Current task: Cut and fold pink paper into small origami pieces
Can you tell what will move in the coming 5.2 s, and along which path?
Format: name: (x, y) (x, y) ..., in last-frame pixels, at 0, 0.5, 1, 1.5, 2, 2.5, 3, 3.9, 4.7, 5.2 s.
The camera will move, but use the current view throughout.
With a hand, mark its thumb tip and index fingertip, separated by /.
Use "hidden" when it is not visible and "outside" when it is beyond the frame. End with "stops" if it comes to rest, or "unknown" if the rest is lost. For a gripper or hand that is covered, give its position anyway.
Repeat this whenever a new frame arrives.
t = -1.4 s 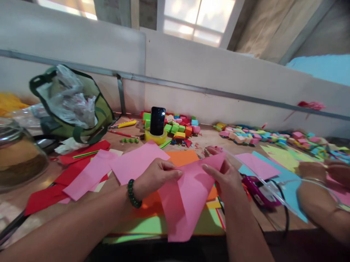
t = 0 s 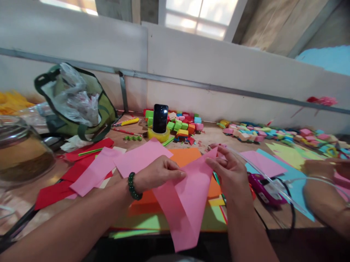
pink folded paper sheet: (189, 193) (188, 185) (183, 179) (181, 171) (173, 154) (179, 174) (175, 176) (172, 171) (172, 172) (172, 177)
left hand: (190, 175)/(177, 184) (187, 171)/(171, 178) (182, 163)/(164, 168) (180, 157)/(168, 166) (166, 140)/(162, 145) (180, 158)/(164, 165) (180, 165)/(173, 164) unknown
right hand: (205, 159)/(212, 146) (199, 165)/(200, 155) (196, 175)/(198, 160) (193, 180)/(196, 165) (197, 184)/(200, 172) (186, 197)/(190, 181) (206, 181)/(201, 178) (189, 173)/(185, 176) (188, 181)/(189, 172) (203, 174)/(202, 170)

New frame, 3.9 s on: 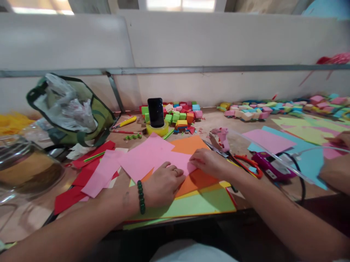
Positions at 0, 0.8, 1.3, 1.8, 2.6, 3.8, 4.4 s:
pink folded paper sheet: (175, 162) (175, 164) (176, 168) (175, 168) (173, 167) (181, 170) (179, 169)
right hand: (192, 162)/(189, 165) (192, 169)/(193, 161) (206, 160)/(205, 157) (201, 152)/(203, 152) (194, 163)/(200, 155) (204, 169)/(192, 159) (192, 176)/(189, 172)

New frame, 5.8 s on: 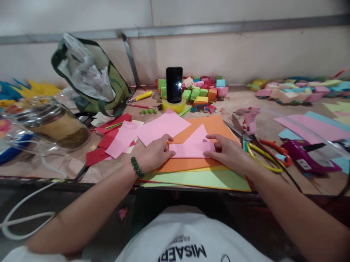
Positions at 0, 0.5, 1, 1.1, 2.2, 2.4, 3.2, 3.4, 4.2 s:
left hand: (174, 151)/(172, 144) (174, 151)/(171, 144) (174, 151)/(171, 143) (173, 152)/(171, 142) (167, 164)/(175, 160) (166, 165)/(173, 162) (187, 157)/(190, 142) (188, 157)/(191, 148) (183, 159)/(195, 156)
right hand: (205, 151)/(205, 138) (205, 151)/(205, 139) (205, 152)/(205, 141) (205, 153)/(205, 142) (223, 161)/(209, 161) (227, 159)/(216, 163) (208, 151)/(207, 138) (207, 151)/(207, 137) (207, 151)/(207, 140)

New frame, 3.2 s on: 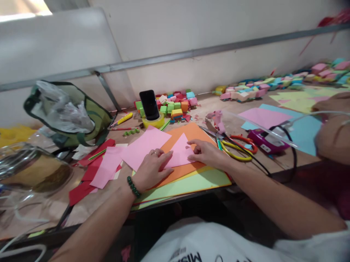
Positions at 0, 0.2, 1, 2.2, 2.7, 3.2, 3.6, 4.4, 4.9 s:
pink folded paper sheet: (180, 152) (180, 152) (180, 151) (179, 151) (181, 152) (178, 153) (177, 153) (190, 165) (170, 148)
left hand: (172, 167)/(172, 152) (172, 167)/(174, 157) (168, 170)/(180, 164) (171, 171)/(181, 165) (170, 172)/(181, 166) (151, 182)/(160, 172) (153, 170)/(159, 171) (146, 160)/(147, 163) (139, 161)/(146, 157)
right hand: (189, 157)/(186, 145) (188, 157)/(186, 144) (189, 157)/(187, 147) (188, 162)/(191, 153) (201, 154)/(195, 152) (204, 164)/(194, 166) (191, 164)/(185, 157) (198, 141)/(197, 126) (198, 141)/(196, 139)

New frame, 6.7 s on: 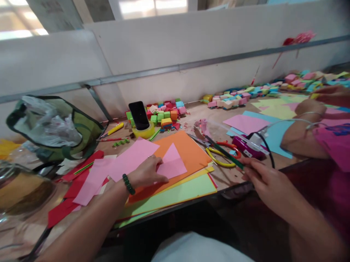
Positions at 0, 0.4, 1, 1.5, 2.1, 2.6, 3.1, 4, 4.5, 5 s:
pink folded paper sheet: (172, 163) (174, 167) (183, 171) (184, 171) (184, 173) (184, 174) (183, 174) (181, 174) (179, 176) (178, 176)
green craft knife: (230, 156) (214, 175) (217, 189) (216, 194) (211, 195) (209, 197) (206, 198) (198, 200) (193, 202) (188, 205)
left hand: (169, 178)/(161, 169) (170, 173)/(165, 178) (177, 174)/(181, 161) (178, 179)/(186, 167) unknown
right hand: (245, 169)/(235, 163) (224, 181)/(220, 176) (225, 192)/(218, 187) (224, 197)/(218, 193) (220, 198)/(215, 195) (218, 198)/(213, 196) (214, 199)/(210, 198) (209, 203)/(205, 202) (204, 204)/(201, 202) (199, 207)/(196, 206)

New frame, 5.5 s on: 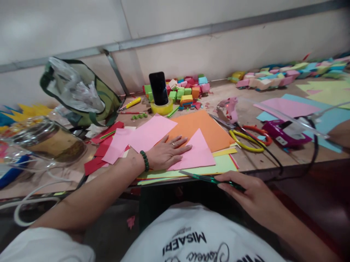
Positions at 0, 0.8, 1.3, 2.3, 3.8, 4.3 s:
pink folded paper sheet: (198, 152) (193, 151) (194, 154) hidden (190, 155) hidden
green craft knife: (211, 180) (239, 162) (212, 178) (196, 181) (237, 137) (237, 137)
pink paper strip: hidden hidden hidden hidden (165, 146) (118, 146)
left hand: (182, 156)/(191, 146) (184, 157)/(178, 159) (186, 154)/(186, 143) unknown
right hand: (220, 183)/(215, 182) (245, 167)/(241, 162) (218, 180)/(213, 178) (207, 184)/(202, 183) (211, 172)/(205, 159) unknown

